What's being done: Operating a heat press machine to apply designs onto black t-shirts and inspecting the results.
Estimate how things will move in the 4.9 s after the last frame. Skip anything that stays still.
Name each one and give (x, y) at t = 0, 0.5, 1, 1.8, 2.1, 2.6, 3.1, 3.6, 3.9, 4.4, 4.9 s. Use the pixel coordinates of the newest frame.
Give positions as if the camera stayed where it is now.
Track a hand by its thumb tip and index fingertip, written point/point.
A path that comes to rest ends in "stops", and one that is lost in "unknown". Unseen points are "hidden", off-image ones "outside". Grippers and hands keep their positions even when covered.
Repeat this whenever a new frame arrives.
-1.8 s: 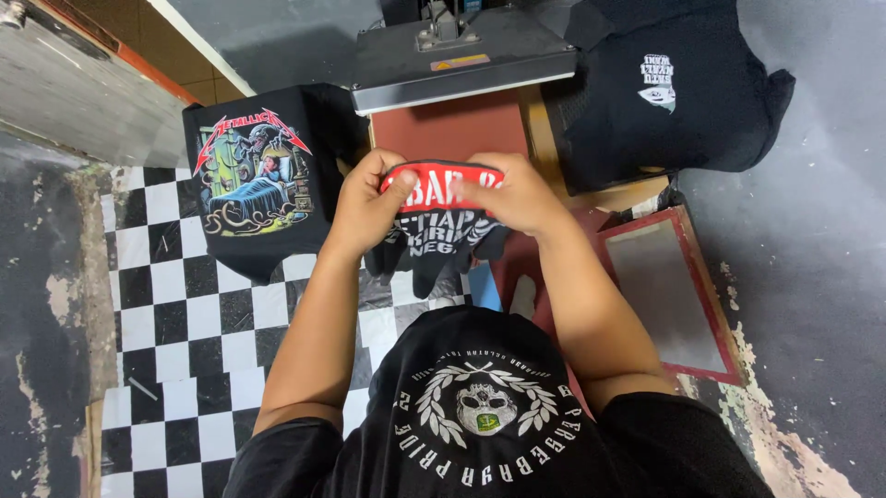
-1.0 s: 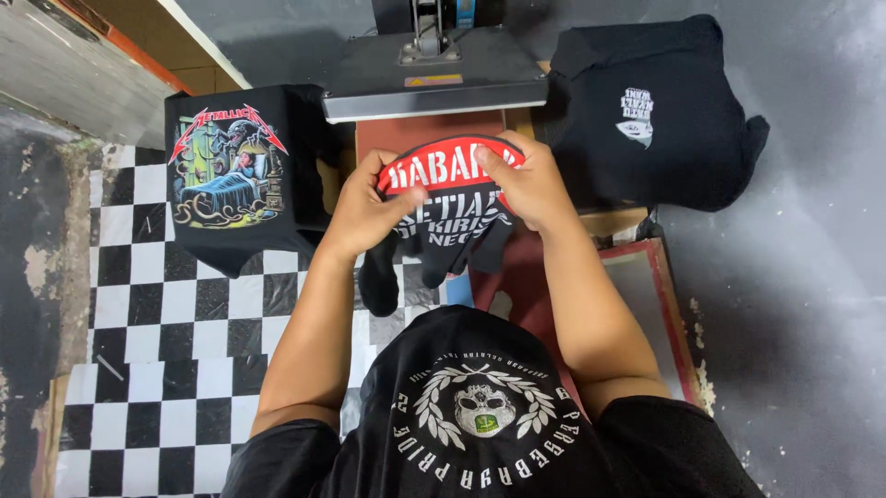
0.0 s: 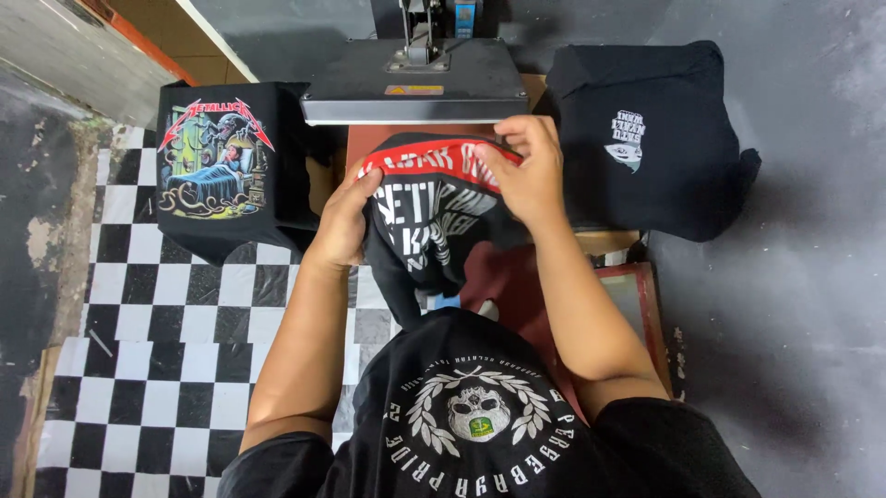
black t-shirt with red and white lettering: (432, 214) (370, 226) (336, 225) (330, 227) (349, 225) (410, 208) (483, 235) (458, 234) (440, 223) (396, 217) (370, 221)
left hand: (374, 172)/(394, 153) (328, 170)/(359, 151) (289, 175)/(315, 158) (271, 168)/(308, 156) (280, 158)/(308, 147) (362, 155)/(341, 141) (456, 204)/(460, 197) (425, 179)/(435, 189) (405, 174)/(415, 180) (352, 160)/(362, 164) (340, 167)/(339, 172)
right hand: (478, 151)/(495, 136) (400, 225)/(402, 185) (361, 233)/(361, 197) (358, 224)/(369, 189) (405, 205)/(407, 207) (465, 205)/(454, 192) (485, 211)/(489, 188) (483, 209)/(483, 190) (471, 200)/(466, 185) (423, 195)/(427, 190) (404, 212)/(404, 198)

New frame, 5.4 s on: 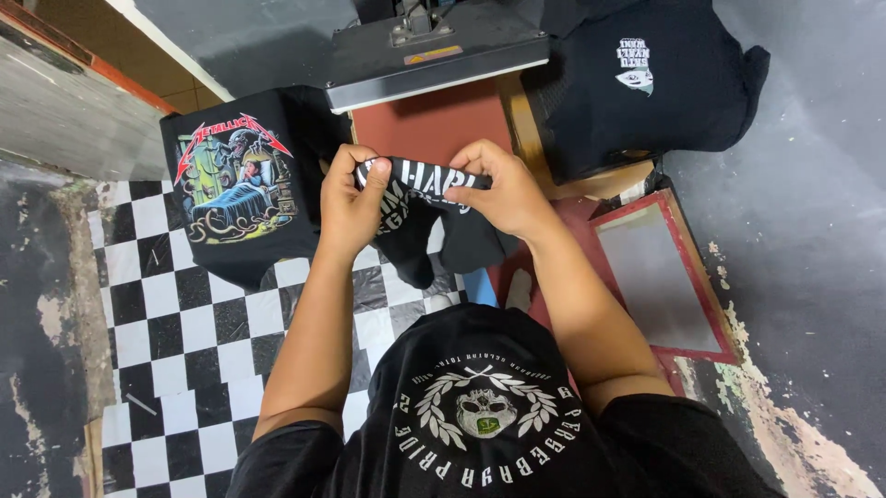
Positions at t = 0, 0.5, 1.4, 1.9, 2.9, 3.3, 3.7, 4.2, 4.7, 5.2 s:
black t-shirt with red and white lettering: (429, 210) (481, 207) (523, 184) (507, 195) (452, 214) (443, 200) (456, 179) (496, 157) (505, 152) (514, 162)
left hand: (386, 162)/(378, 165) (447, 167)/(430, 166) (472, 148)/(476, 160) (487, 166)/(474, 159) (419, 175)/(409, 176) (388, 147)/(387, 156) (372, 118)/(383, 137) (433, 123)/(420, 127) (428, 124)/(423, 130) (463, 149)/(447, 141)
right hand: (447, 194)/(455, 171) (517, 141)/(516, 147) (539, 146)/(543, 133) (518, 151)/(518, 148) (467, 162)/(469, 165) (472, 189)/(477, 175) (497, 179)/(504, 159) (541, 132)/(548, 124) (555, 106)/(556, 109) (539, 126)/(543, 123)

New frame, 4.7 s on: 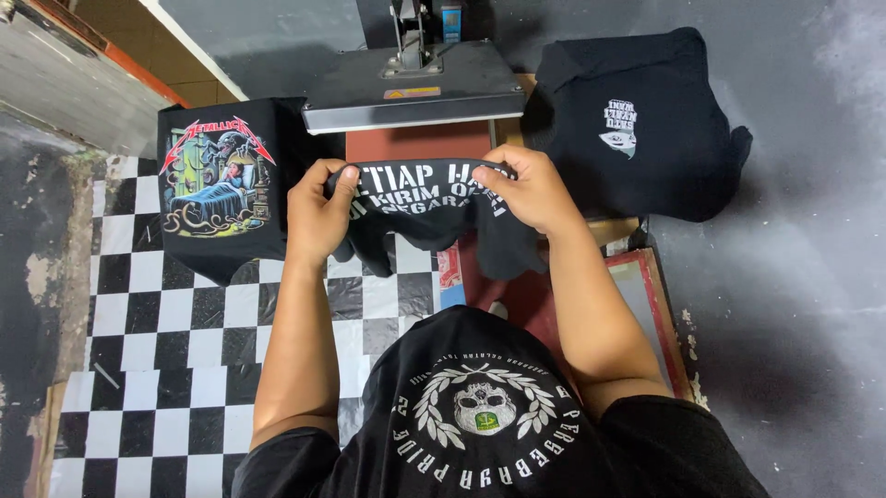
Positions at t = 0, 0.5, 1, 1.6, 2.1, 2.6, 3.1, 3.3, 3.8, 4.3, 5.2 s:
black t-shirt with red and white lettering: (426, 208) (432, 219) (374, 225) (356, 235) (373, 233) (420, 209) (422, 214) (418, 213) (396, 202) (340, 202) (363, 199)
left hand: (354, 170)/(352, 174) (385, 198)/(371, 188) (303, 173)/(306, 185) (310, 184)/(308, 193) (353, 203)/(343, 196) (380, 176)/(371, 175) (414, 211)/(383, 173) (405, 199)/(382, 172) (354, 190)/(347, 182) (285, 155)/(281, 152) (266, 135)/(269, 138)
right hand: (477, 174)/(481, 176) (459, 190)/(465, 187) (420, 215)/(425, 207) (400, 210)/(412, 209) (403, 200)/(408, 202) (439, 170)/(449, 171) (432, 183)/(447, 174) (427, 179)/(439, 175) (412, 175)/(418, 172) (377, 204)/(387, 186) (432, 208)/(431, 195)

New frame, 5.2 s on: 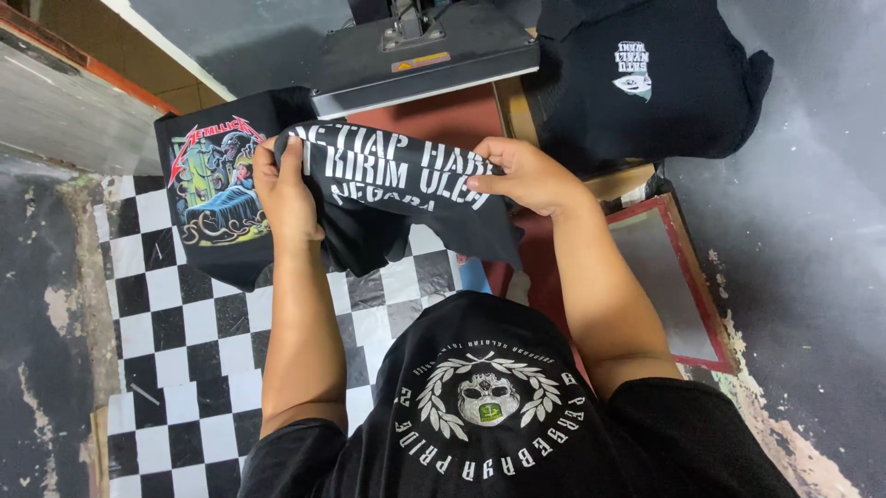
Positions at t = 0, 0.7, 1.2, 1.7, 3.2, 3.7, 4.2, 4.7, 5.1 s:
black t-shirt with red and white lettering: (399, 188) (438, 185) (457, 183) (490, 204) (486, 218) (438, 222) (444, 213) (453, 200) (466, 203)
left hand: (291, 140)/(294, 142) (331, 151)/(334, 153) (398, 168)/(387, 161) (444, 190)/(444, 172) (436, 199)/(421, 190) (385, 188)/(374, 183) (368, 221)/(358, 206) (377, 191)/(360, 193) (378, 185)/(374, 182)
right hand: (470, 186)/(466, 172) (503, 172)/(503, 152) (502, 170)/(500, 155) (512, 162)/(498, 158) (515, 166)/(512, 155) (516, 164)/(507, 156) (511, 173)/(505, 167) (524, 155)/(530, 158) (547, 145)/(544, 141)

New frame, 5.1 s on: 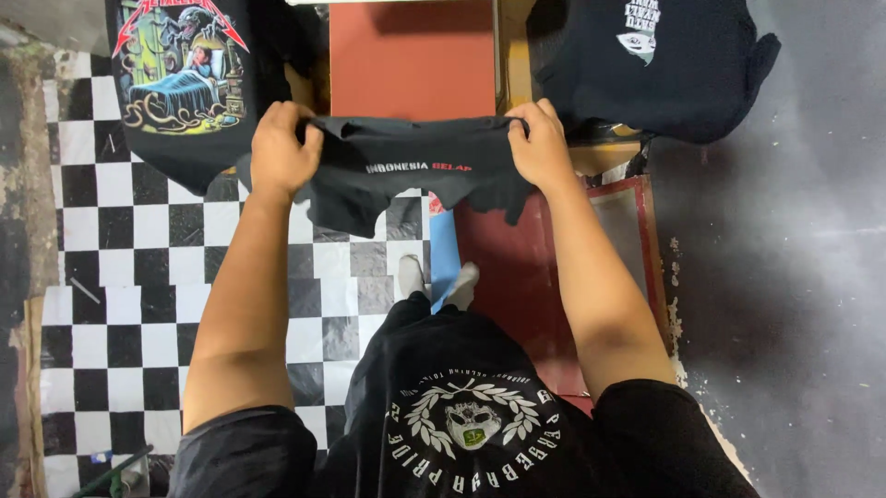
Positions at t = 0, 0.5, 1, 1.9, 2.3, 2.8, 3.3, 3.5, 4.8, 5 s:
black t-shirt with red and white lettering: (413, 169) (443, 145) (433, 162) (420, 87) (430, 92) (432, 96) (428, 152) (420, 134) (423, 89) (421, 91)
left hand: (315, 129)/(311, 124) (318, 112)/(313, 108) (312, 141)/(304, 142) (386, 141)/(381, 115) (359, 141)/(342, 143) (358, 158)/(351, 160) (344, 199)/(345, 223) (323, 177)/(333, 175) (351, 178)/(333, 186) (345, 192)/(321, 190)
right hand: (513, 122)/(512, 116) (538, 109)/(551, 112) (527, 166)/(534, 160) (465, 138)/(464, 112) (506, 138)/(523, 133) (512, 160)/(522, 164) (512, 193)/(529, 207) (526, 179)/(542, 179) (518, 148)/(534, 151) (531, 162)/(548, 151)

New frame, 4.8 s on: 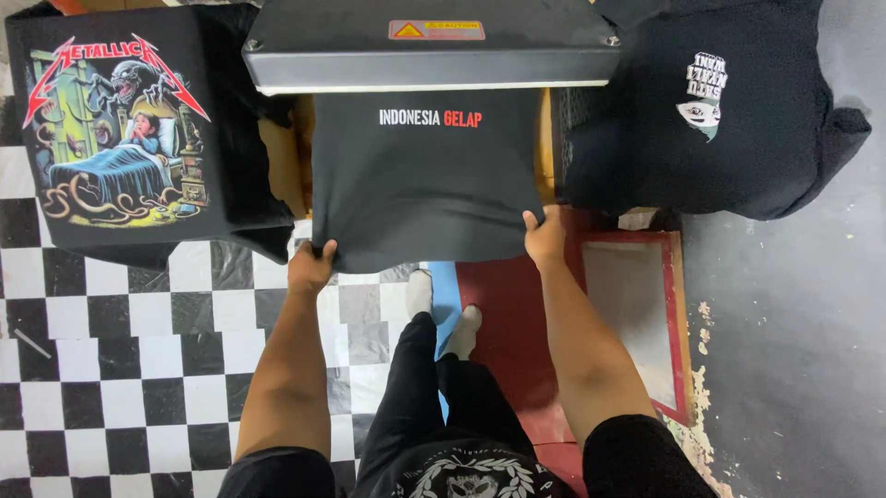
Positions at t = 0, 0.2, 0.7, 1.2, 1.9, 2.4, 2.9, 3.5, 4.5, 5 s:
black t-shirt with red and white lettering: (426, 173) (424, 176) (420, 178) (421, 166) (363, 136) stops
heat press lid with lever handle: (435, 28) (435, 28) (435, 28) (435, 28) (435, 28) (435, 28) (435, 28) outside (365, 40) (391, 80)
left hand: (337, 240)/(317, 245) (331, 253)/(303, 249) (347, 244)/(335, 245) (362, 220)/(317, 199) (398, 216)/(383, 177) (410, 229)/(398, 196) outside outside outside (373, 210)/(378, 175)
right hand: (523, 209)/(540, 211) (537, 224)/(556, 212) (494, 239)/(496, 243) (499, 202)/(531, 186) (465, 213)/(479, 168) (456, 209)/(466, 169) outside outside outside (399, 208)/(390, 178)

